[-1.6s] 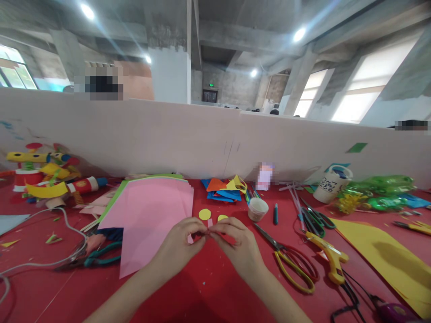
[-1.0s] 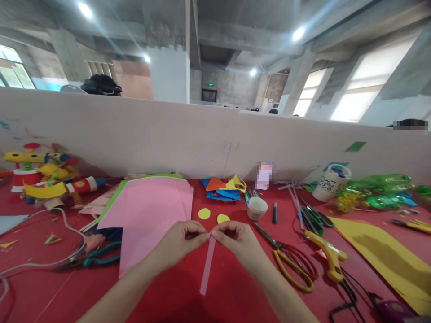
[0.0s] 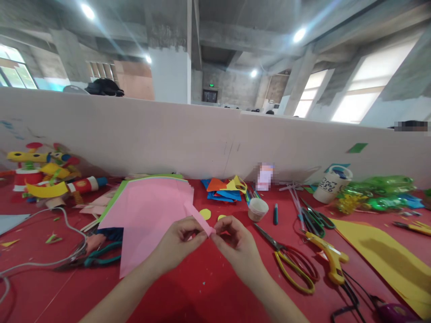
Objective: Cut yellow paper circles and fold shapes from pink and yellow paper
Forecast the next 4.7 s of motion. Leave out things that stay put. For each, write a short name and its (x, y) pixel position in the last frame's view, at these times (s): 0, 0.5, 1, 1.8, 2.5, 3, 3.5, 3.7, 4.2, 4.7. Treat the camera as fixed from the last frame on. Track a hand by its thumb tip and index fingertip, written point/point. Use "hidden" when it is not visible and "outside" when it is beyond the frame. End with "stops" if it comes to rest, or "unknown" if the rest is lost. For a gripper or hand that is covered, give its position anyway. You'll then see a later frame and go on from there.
pink paper strip: (201, 221) (209, 215) (214, 212) (210, 234) (211, 242) (206, 264) (207, 263) (206, 263) (203, 252) (208, 226)
left hand: (206, 234)/(209, 241) (208, 236)/(207, 244) (211, 234)/(213, 243) (210, 240)/(214, 248) (205, 246)/(208, 255) (207, 248)/(208, 250) (211, 245)/(209, 254) (211, 246)/(210, 254) (210, 232)/(208, 239) (211, 233)/(206, 242)
right hand: (214, 234)/(216, 232) (212, 234)/(215, 236) (215, 231)/(218, 232) (217, 235)/(210, 233) (216, 242)/(214, 246) (215, 246)/(213, 248) (214, 242)/(213, 245) (214, 241)/(213, 245) (216, 241)/(210, 234) (214, 235)/(215, 237)

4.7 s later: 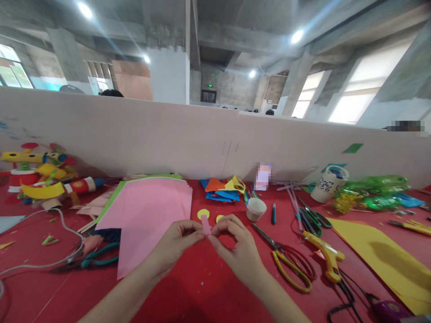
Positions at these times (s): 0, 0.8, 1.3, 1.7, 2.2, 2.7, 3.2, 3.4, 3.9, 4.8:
pink paper strip: (206, 226) (211, 226) (210, 224) (193, 248) (191, 256) (194, 260) (193, 268) (192, 268) (190, 261) (188, 262)
left hand: (209, 233)/(204, 242) (207, 237)/(205, 245) (207, 236)/(208, 242) (190, 258)/(192, 263) (188, 267)/(191, 271) (190, 272)/(193, 279) (187, 280)/(190, 285) (187, 279)/(189, 285) (187, 274)/(189, 283) (186, 271)/(188, 277)
right hand: (212, 236)/(213, 237) (211, 236)/(214, 238) (208, 231)/(212, 238) (190, 253)/(194, 259) (189, 262)/(192, 268) (190, 267)/(195, 274) (189, 278)/(193, 282) (189, 276)/(193, 280) (187, 271)/(193, 277) (191, 268)/(186, 267)

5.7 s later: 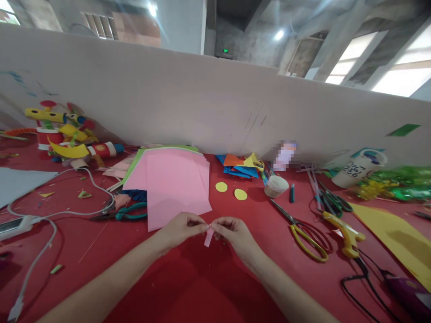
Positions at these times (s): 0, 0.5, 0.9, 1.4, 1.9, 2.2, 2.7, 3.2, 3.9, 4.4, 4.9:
pink paper strip: (209, 235) (208, 227) (212, 221) (212, 220) (212, 221) (211, 221) (211, 223) (207, 234) (200, 218) (198, 208) (194, 207)
scissors with yellow and red handles: (301, 229) (301, 229) (301, 229) (301, 229) (301, 229) (301, 229) (301, 229) (301, 229) (300, 229) (285, 219) (220, 230)
left hand: (211, 228)/(212, 234) (211, 219)/(210, 229) (212, 222)/(213, 229) (212, 224)/(211, 230) (211, 223)/(211, 229) (211, 223)/(211, 230) (212, 224)/(210, 232) (212, 231)/(212, 223) (204, 218)/(203, 215) (196, 208)/(194, 206) (191, 208)/(194, 203)
right hand: (212, 225)/(211, 228) (215, 229)/(210, 225) (216, 224)/(217, 226) (215, 223)/(219, 223) (214, 224)/(214, 225) (213, 225)/(212, 221) (214, 225)/(212, 223) (211, 237)/(210, 238) (302, 230)/(301, 229) (275, 228)/(275, 227) (211, 235)/(227, 225)

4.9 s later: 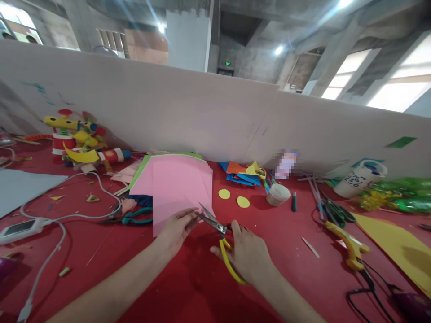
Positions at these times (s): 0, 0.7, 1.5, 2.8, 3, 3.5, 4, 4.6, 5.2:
pink paper strip: (199, 213) (202, 215) (206, 220) (213, 234) stops
scissors with yellow and red handles: (225, 237) (223, 235) (311, 243) stops
left hand: (196, 214)/(199, 209) (200, 217)/(201, 212) (206, 218)/(204, 216) (214, 231)/(213, 227) (215, 232)/(214, 228) (216, 233)/(214, 230) stops
right hand: (215, 241)/(231, 233) (211, 242)/(226, 236) (301, 240)/(297, 240) (217, 235)/(217, 234) (218, 233)/(218, 234) (216, 232)/(218, 233) (216, 232)/(219, 232) (217, 232)/(220, 233) (217, 234)/(218, 236)

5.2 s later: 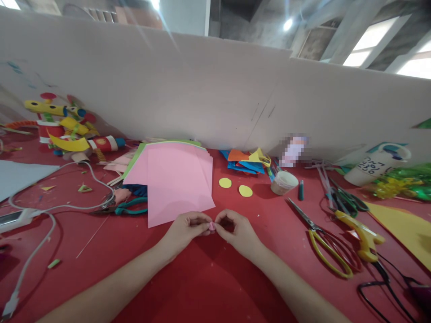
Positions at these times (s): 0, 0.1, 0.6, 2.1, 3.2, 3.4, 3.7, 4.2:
left hand: (214, 225)/(214, 223) (214, 224)/(214, 223) (214, 225)/(214, 224) (214, 228)/(213, 221) (209, 217)/(213, 224) (211, 222)/(213, 224) (211, 224)/(214, 226) (212, 226)/(211, 222)

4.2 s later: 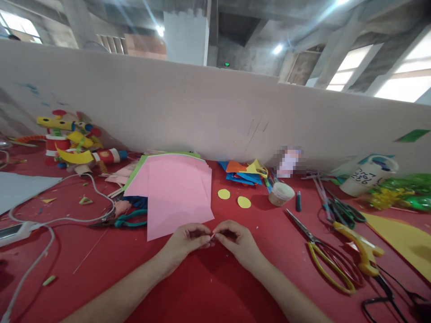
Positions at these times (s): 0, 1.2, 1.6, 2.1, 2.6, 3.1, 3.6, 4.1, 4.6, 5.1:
right hand: (216, 235)/(214, 235) (214, 234)/(215, 238) (218, 235)/(215, 235) (218, 237)/(215, 238) (219, 239)/(216, 241) (218, 235)/(216, 237) (218, 236)/(216, 238) (218, 240)/(215, 244) (221, 239)/(217, 241) (221, 237)/(217, 239)

